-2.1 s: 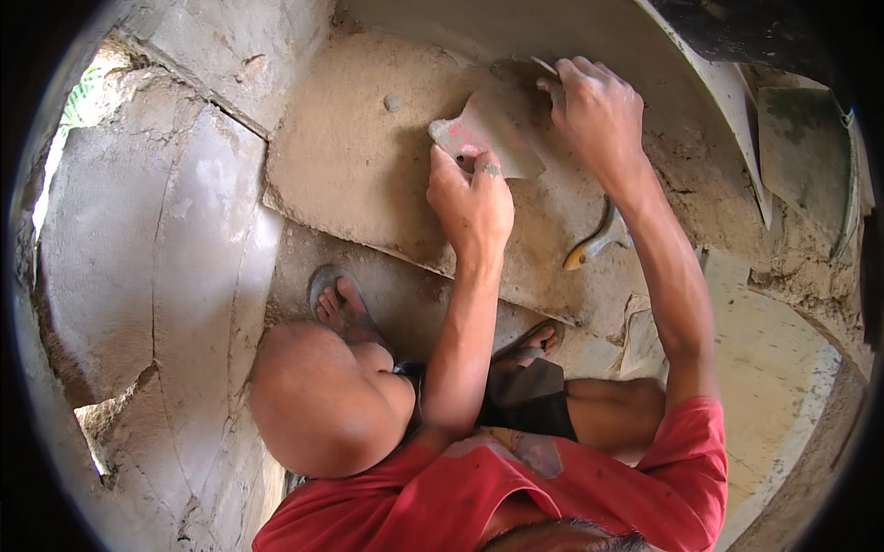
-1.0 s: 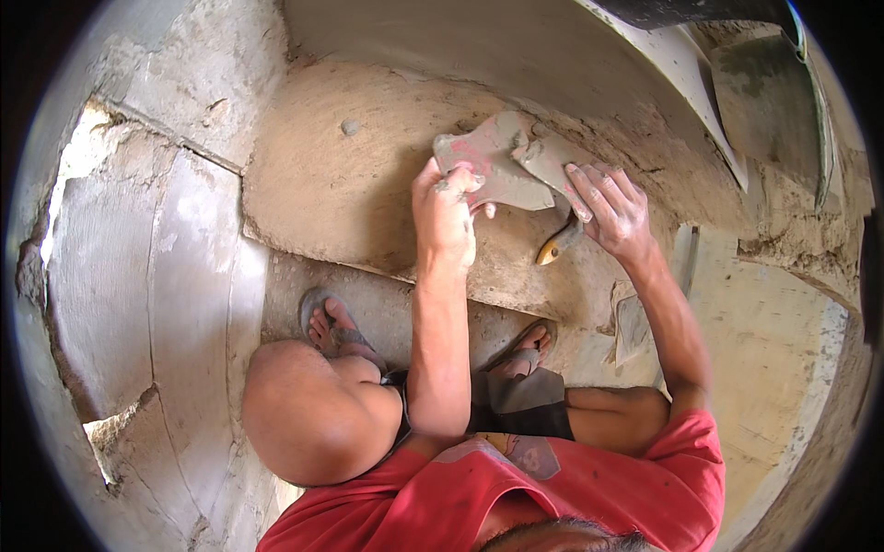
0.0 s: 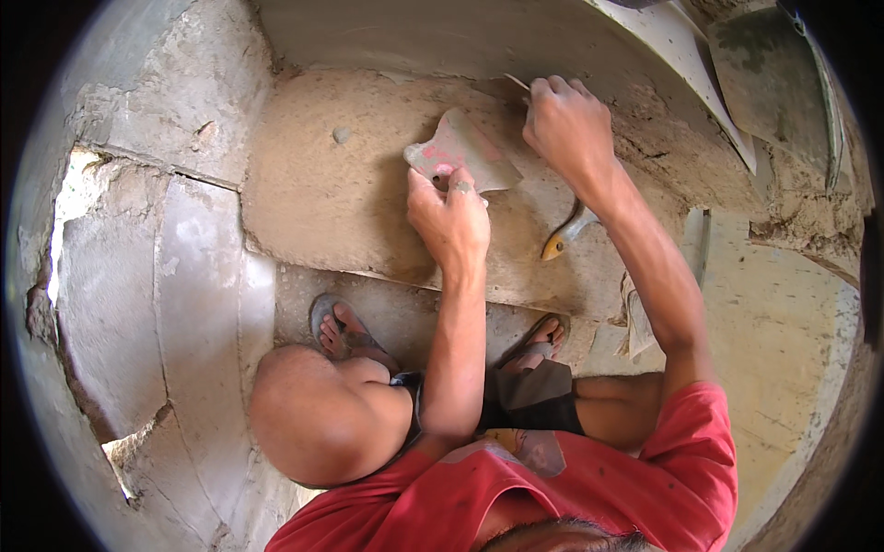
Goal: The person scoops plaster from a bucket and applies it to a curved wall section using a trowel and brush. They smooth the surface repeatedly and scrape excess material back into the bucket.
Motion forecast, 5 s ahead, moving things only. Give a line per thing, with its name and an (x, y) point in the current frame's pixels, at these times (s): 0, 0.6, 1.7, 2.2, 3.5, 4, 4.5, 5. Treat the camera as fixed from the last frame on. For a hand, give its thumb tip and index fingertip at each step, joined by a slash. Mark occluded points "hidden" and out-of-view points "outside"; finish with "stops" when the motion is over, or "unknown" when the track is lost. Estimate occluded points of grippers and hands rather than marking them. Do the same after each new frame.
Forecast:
red plastic plaster scraper: (461, 155) (452, 152) (476, 149) (504, 154) (490, 170) (488, 165) (506, 169) (543, 195)
red plastic plaster scraper: (521, 87) (489, 103) (518, 88) (591, 116) (581, 114) (557, 125) (696, 162) (588, 180)
left hand: (457, 169)/(452, 166) (448, 171)/(442, 154) (478, 169)/(470, 153) (481, 167)/(485, 152) (465, 170)/(475, 161) (465, 171)/(473, 159) (484, 175)/(490, 163) (509, 193)/(518, 167)
right hand: (541, 105)/(549, 100) (524, 132)/(522, 123) (541, 100)/(545, 102) (602, 116)/(615, 109) (596, 128)/(599, 123) (581, 140)/(585, 141) (674, 153)/(683, 160) (603, 175)/(594, 177)

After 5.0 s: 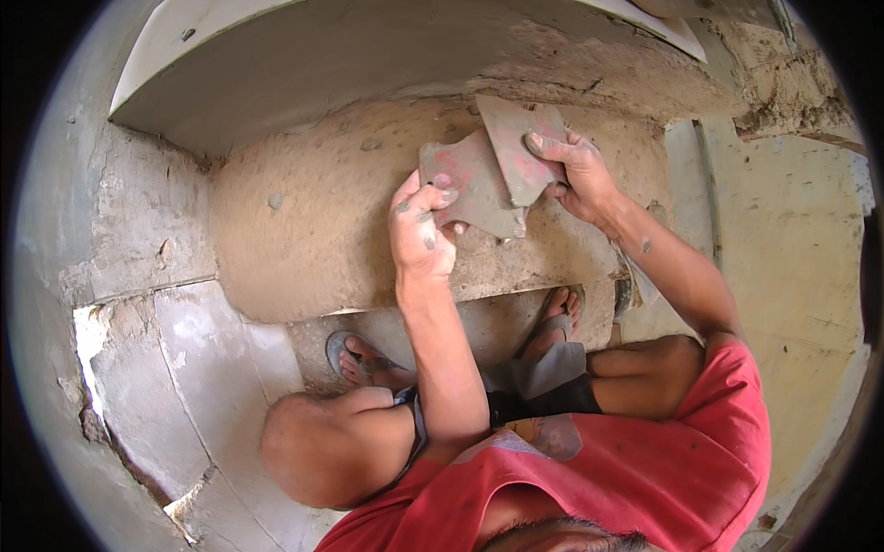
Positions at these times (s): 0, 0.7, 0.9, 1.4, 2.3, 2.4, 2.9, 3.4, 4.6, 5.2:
red plastic plaster scraper: (470, 182) (431, 144) (422, 139) (473, 173) (448, 158) (446, 151) (454, 171) (419, 208) stops
red plastic plaster scraper: (522, 144) (543, 160) (529, 167) (505, 128) (556, 30) (565, 31) (516, 143) (447, 203) stops
blue brush with yellow-tipped handle: (512, 188) (512, 188) (512, 188) (512, 188) (512, 188) (512, 188) (512, 188) (558, 161) hidden (136, 163)
left hand: (437, 194)/(442, 163) (405, 182)/(399, 150) (417, 173)/(404, 142) (461, 190)/(463, 168) (448, 168)/(440, 150) (447, 167)/(439, 149) (464, 178)/(469, 151) (388, 181)/(348, 174) (255, 80)/(198, 103) (267, 115)/(212, 119)
right hand: (534, 133)/(528, 139) (559, 185)/(552, 148) (565, 189)/(550, 160) (545, 153)/(530, 128) (596, 71)/(589, 54) (608, 72)/(600, 53) (540, 145)/(544, 142) (588, 188)/(564, 175) unknown

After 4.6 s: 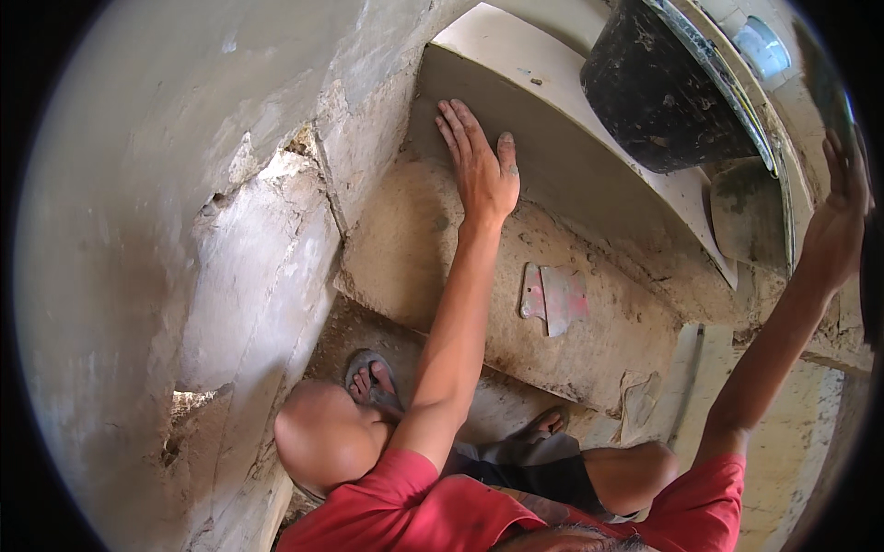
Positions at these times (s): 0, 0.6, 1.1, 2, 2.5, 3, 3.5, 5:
blue brush with yellow-tipped handle: hidden (485, 127) (503, 163) (689, 294) (425, 119) (633, 282) (524, 211) (663, 299)
left hand: (503, 135)/(450, 104) (476, 159)/(439, 121) (482, 161)/(449, 123) (472, 183)/(447, 148) (420, 186)/(417, 154) (437, 160)/(429, 151) (385, 169)/(385, 163) (417, 168)/(405, 156)

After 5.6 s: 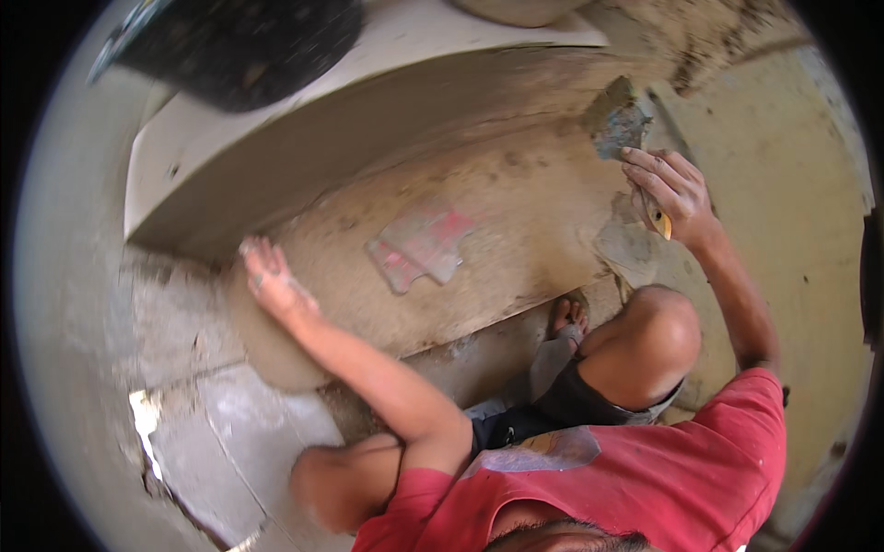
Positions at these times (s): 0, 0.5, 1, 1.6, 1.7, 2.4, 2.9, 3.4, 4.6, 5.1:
blue brush with yellow-tipped handle: (628, 142) hidden hidden hidden hidden hidden hidden (646, 112) (638, 121) (644, 131)
left hand: (243, 248)/(249, 241) (302, 211)/(309, 209) (328, 238)/(315, 238) (384, 261)/(369, 268) (372, 254)/(358, 262) (145, 21)/(156, 28) (122, 42)/(142, 49) (424, 171)/(466, 116) (388, 154)/(427, 106) (406, 139)/(450, 95)

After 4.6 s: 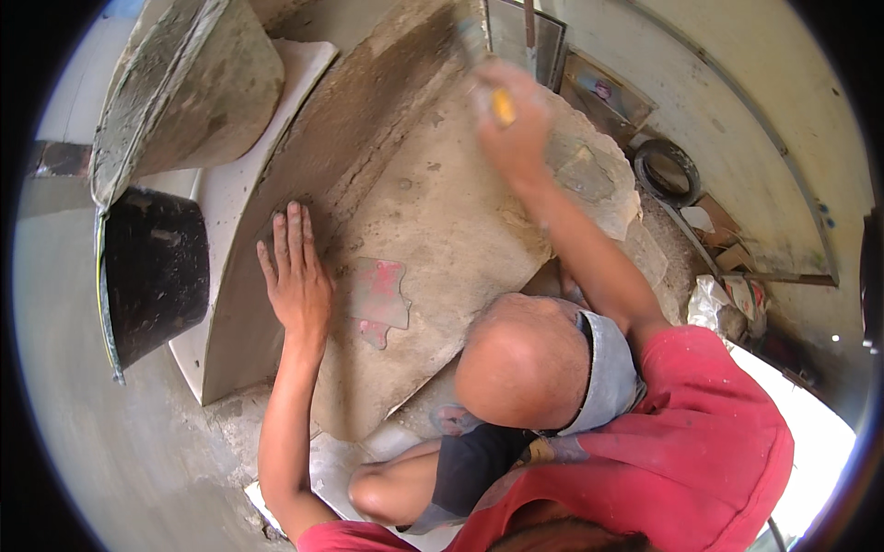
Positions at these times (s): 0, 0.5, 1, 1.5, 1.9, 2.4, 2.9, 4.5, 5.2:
blue brush with yellow-tipped handle: (479, 55) (502, 55) hidden outside outside (422, 91) (412, 89) hidden (388, 170)
left hand: (306, 260)/(300, 210) (308, 243)/(305, 191) (308, 241)/(275, 190) (227, 214)/(188, 168) (329, 257)/(319, 213) (335, 272)/(325, 229) (117, 178)/(132, 164) (189, 284)/(154, 258) (298, 241)/(309, 194)
right hand: (475, 93)/(477, 79) (487, 92)/(486, 81) outside (125, 84)/(140, 63) outside (427, 121)/(420, 101) (430, 104)/(422, 80) unknown

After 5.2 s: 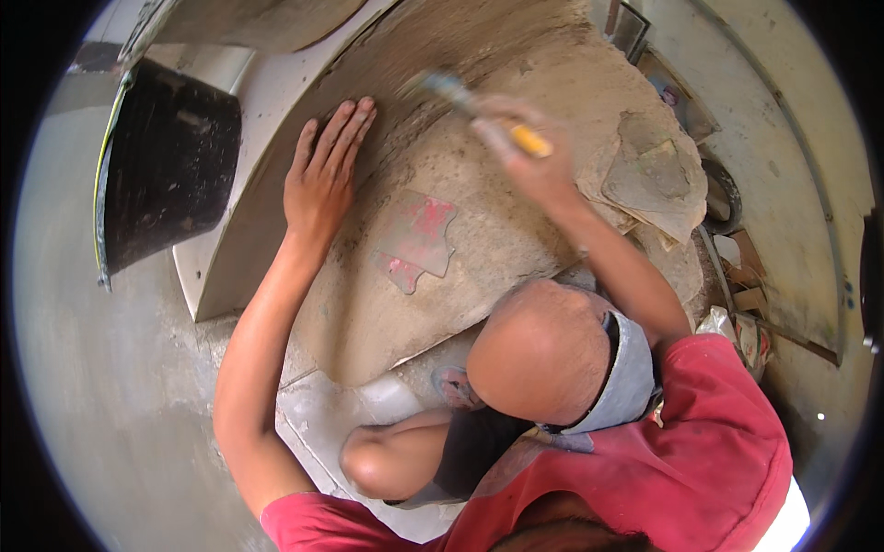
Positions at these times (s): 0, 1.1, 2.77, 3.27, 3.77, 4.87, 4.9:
blue brush with yellow-tipped handle: (467, 102) (497, 96) hidden outside outside (612, 37) (591, 32)
left hand: (343, 158)/(369, 109) (382, 137)/(409, 86) (276, 190)/(237, 142) (394, 133)/(406, 82) (389, 139)/(401, 84) (388, 160)/(393, 101) (389, 161)/(392, 103)
right hand: (482, 134)/(478, 116) (524, 109)/(523, 91) unknown

